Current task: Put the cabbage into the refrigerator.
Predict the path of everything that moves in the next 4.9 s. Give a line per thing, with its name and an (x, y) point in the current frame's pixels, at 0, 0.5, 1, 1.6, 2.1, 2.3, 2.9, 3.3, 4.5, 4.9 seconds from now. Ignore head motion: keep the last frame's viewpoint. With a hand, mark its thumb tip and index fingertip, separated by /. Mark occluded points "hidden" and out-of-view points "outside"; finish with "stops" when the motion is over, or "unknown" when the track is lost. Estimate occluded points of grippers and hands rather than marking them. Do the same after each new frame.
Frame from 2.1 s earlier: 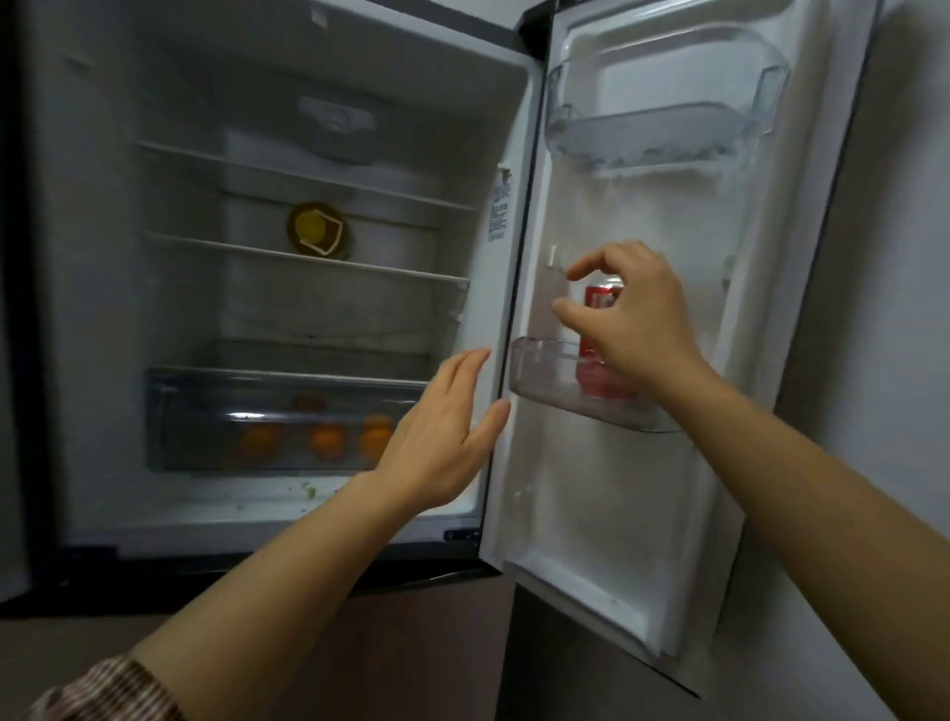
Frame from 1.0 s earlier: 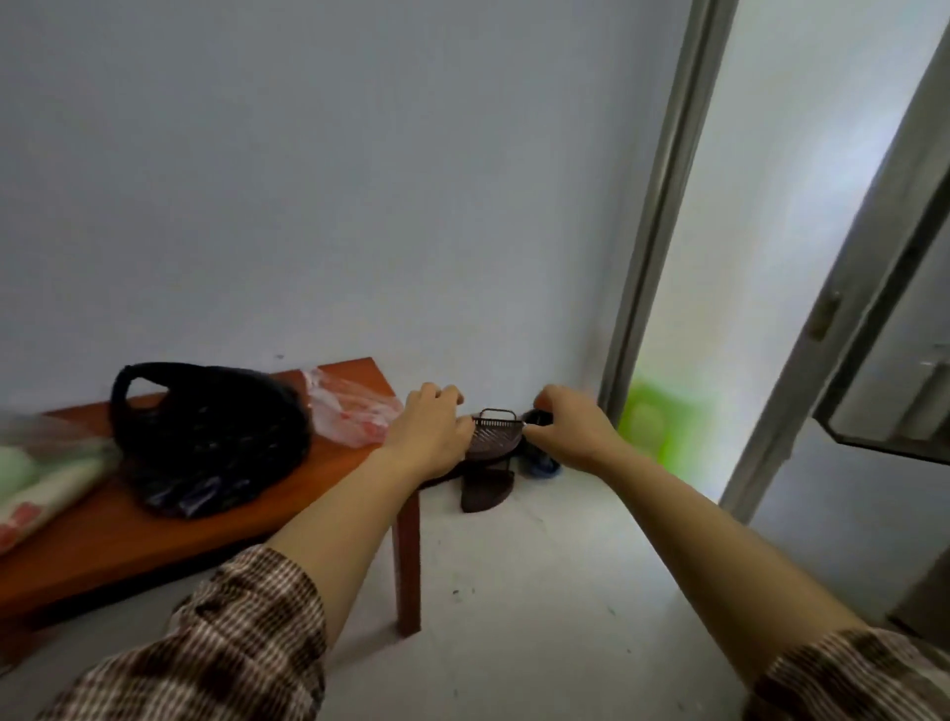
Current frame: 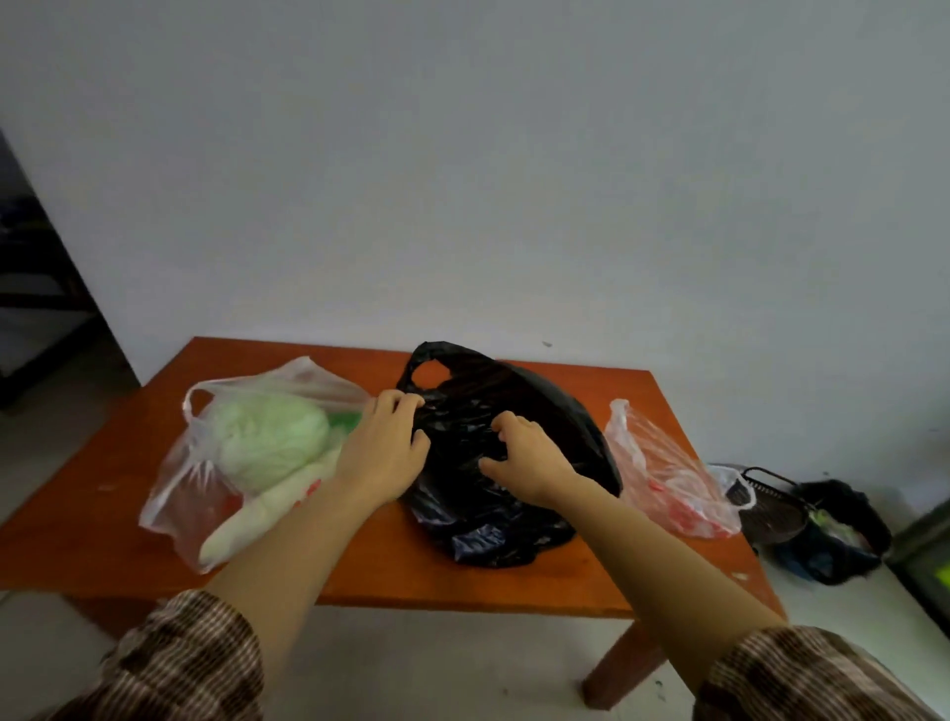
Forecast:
green cabbage: (270, 437) (270, 437) (270, 437) (270, 437) (270, 437) (270, 437) (270, 437) (270, 437) (206, 435) (198, 418)
large clear plastic bag: (245, 461) (245, 461) (216, 462) (263, 467) (251, 450) (258, 451) (263, 449) (281, 468) (299, 460) (299, 460)
left hand: (423, 423)/(421, 394) (219, 397)/(239, 344) (177, 463)/(227, 385) (174, 415)/(191, 413) (231, 410)/(250, 390) (222, 417)/(215, 413) (239, 414)/(206, 411) (246, 426)/(227, 434) (217, 409)/(235, 422) (217, 387)/(228, 410)
right hand: (478, 454)/(491, 418) (294, 401)/(306, 353) (255, 404)/(257, 395) (358, 443)/(354, 449) (222, 426)/(272, 432) (242, 438)/(267, 443) (305, 377)/(296, 395) (315, 461)/(327, 450) (215, 418)/(277, 430) (195, 398)/(249, 419)

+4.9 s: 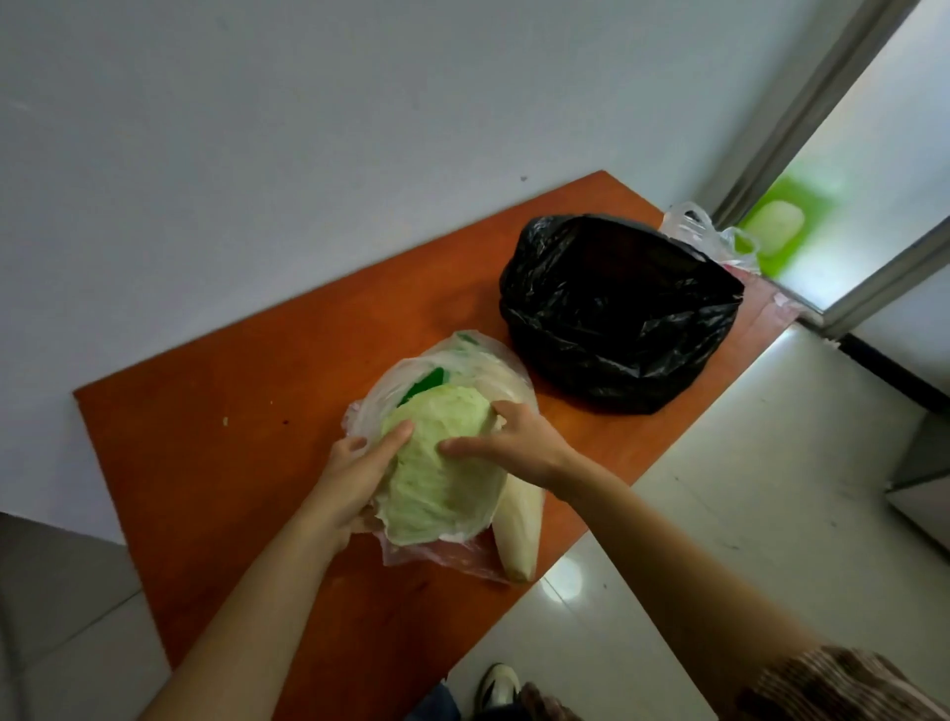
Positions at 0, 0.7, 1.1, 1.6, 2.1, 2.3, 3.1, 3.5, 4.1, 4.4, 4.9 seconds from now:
green cabbage: (439, 464) (532, 181) outside outside outside outside outside outside outside outside outside
left hand: (416, 416)/(378, 436) (502, 36)/(474, 127) outside outside outside outside outside outside outside outside outside
right hand: (435, 444)/(473, 423) (554, 93)/(628, 161) outside outside outside outside outside outside outside outside outside

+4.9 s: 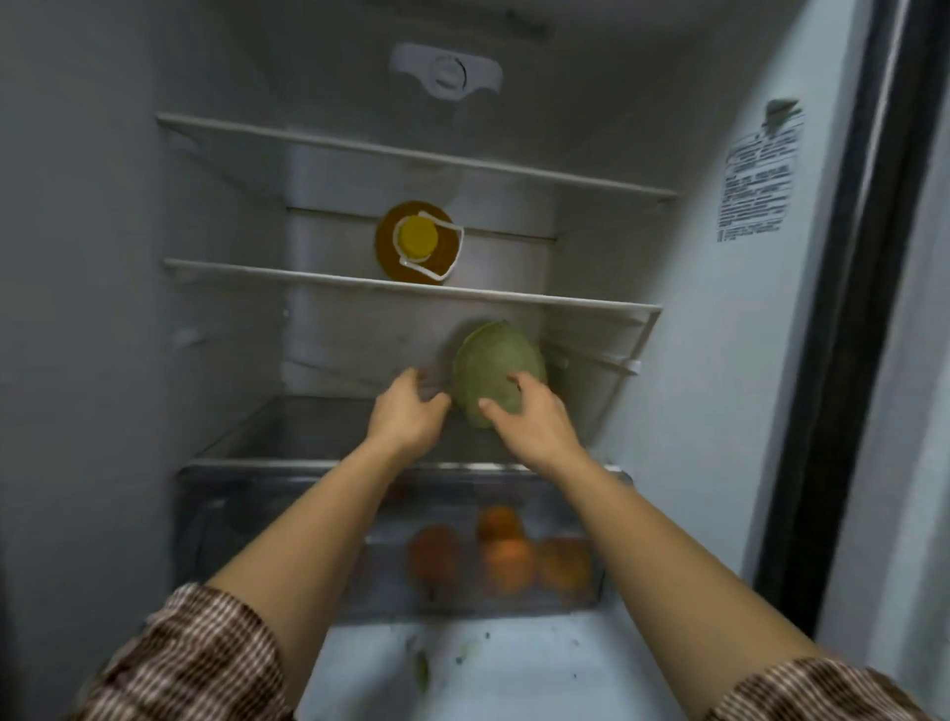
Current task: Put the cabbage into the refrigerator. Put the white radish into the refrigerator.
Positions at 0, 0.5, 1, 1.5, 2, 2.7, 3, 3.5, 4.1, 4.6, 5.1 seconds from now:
right hand: (481, 401)/(508, 376) outside unknown

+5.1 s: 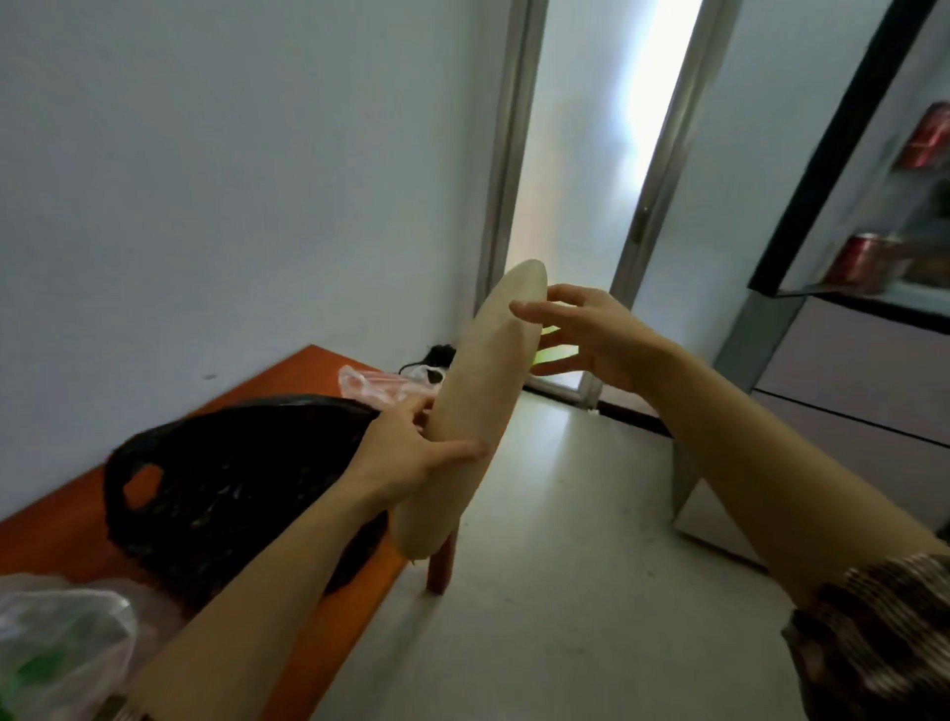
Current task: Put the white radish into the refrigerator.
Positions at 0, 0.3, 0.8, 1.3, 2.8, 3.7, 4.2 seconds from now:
white radish: (471, 409) (733, 426) outside outside outside outside outside
left hand: (489, 443)/(459, 397) (780, 472)/(734, 419) outside outside (949, 191)/outside outside outside
right hand: (511, 307)/(513, 300) (827, 344)/(813, 328) outside outside outside outside outside

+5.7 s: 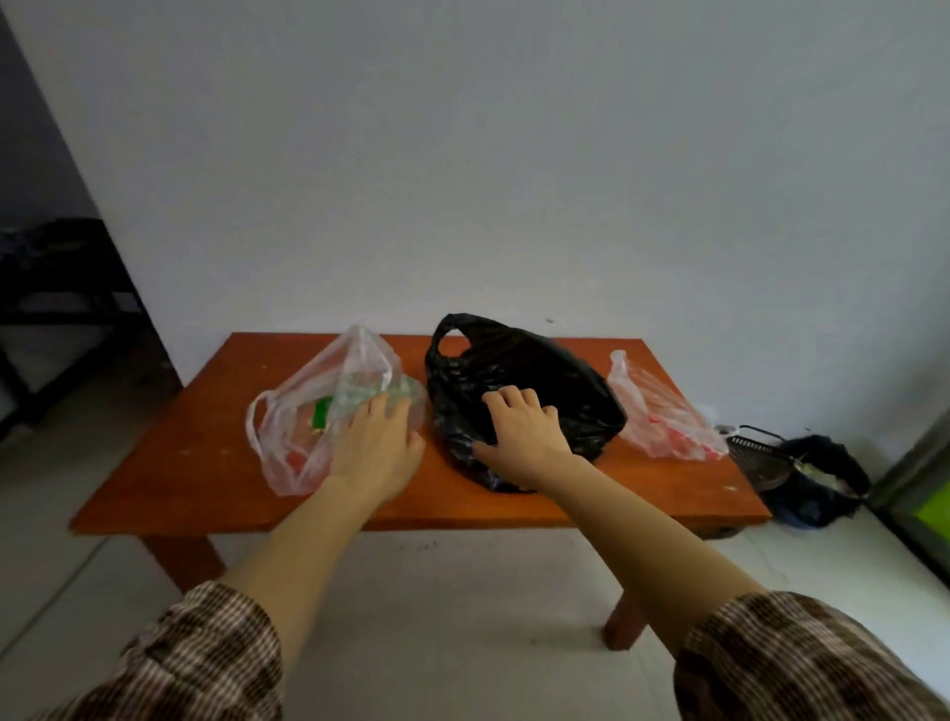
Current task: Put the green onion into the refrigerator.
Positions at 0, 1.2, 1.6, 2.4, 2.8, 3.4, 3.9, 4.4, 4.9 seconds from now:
green and white packet: (338, 407) (338, 407) (345, 400) (355, 347) (384, 294) (782, 551) hidden hidden hidden
large clear plastic bag: (327, 412) (319, 400) (323, 410) (328, 421) (313, 397) (373, 389) hidden hidden hidden
left hand: (413, 429)/(408, 396) (291, 402)/(316, 376) (312, 408)/(325, 381) (312, 420)/(332, 392) (330, 377)/(347, 374) (695, 484)/(720, 459) unknown
right hand: (472, 437)/(485, 389) (361, 398)/(350, 385) (356, 405)/(351, 377) (344, 350)/(367, 338) (376, 298)/(399, 296) (753, 539)/(848, 521) unknown

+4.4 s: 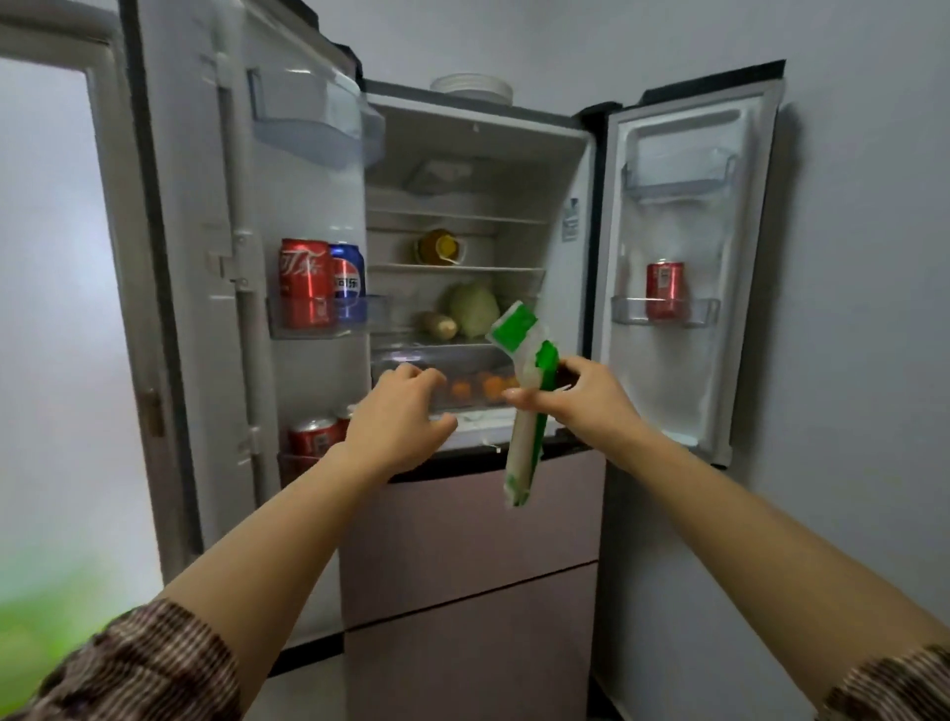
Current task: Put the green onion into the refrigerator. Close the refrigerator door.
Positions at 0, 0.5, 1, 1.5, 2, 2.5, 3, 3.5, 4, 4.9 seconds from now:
green and white packet: (527, 401) (540, 275) (522, 189) (505, 190) (469, 200) stops
left refrigerator door: (252, 268) (252, 268) (252, 268) (252, 268) (252, 268) (252, 268) (252, 268) (252, 268) (237, 281) (399, 285)
right refrigerator door: (686, 268) (686, 268) (686, 268) (686, 268) (686, 268) (686, 268) (686, 268) (686, 268) (700, 281) (678, 283)
left hand: (454, 409)/(448, 376) (483, 311)/(472, 284) (459, 230)/(448, 205) (441, 214)/(437, 206) (440, 218)/(437, 206) (451, 237)/(441, 216) (474, 315)/(455, 295) (431, 363)/(414, 305) (388, 344)/(354, 303) (549, 316)/(548, 274)
right hand: (506, 390)/(522, 372) (528, 270)/(536, 262) (508, 182)/(525, 180) (486, 189)/(517, 195) (468, 199)/(480, 212) (488, 227)/(488, 228) (541, 307)/(539, 301) (637, 332)/(642, 303) (656, 345)/(672, 294) (588, 315)/(583, 285)

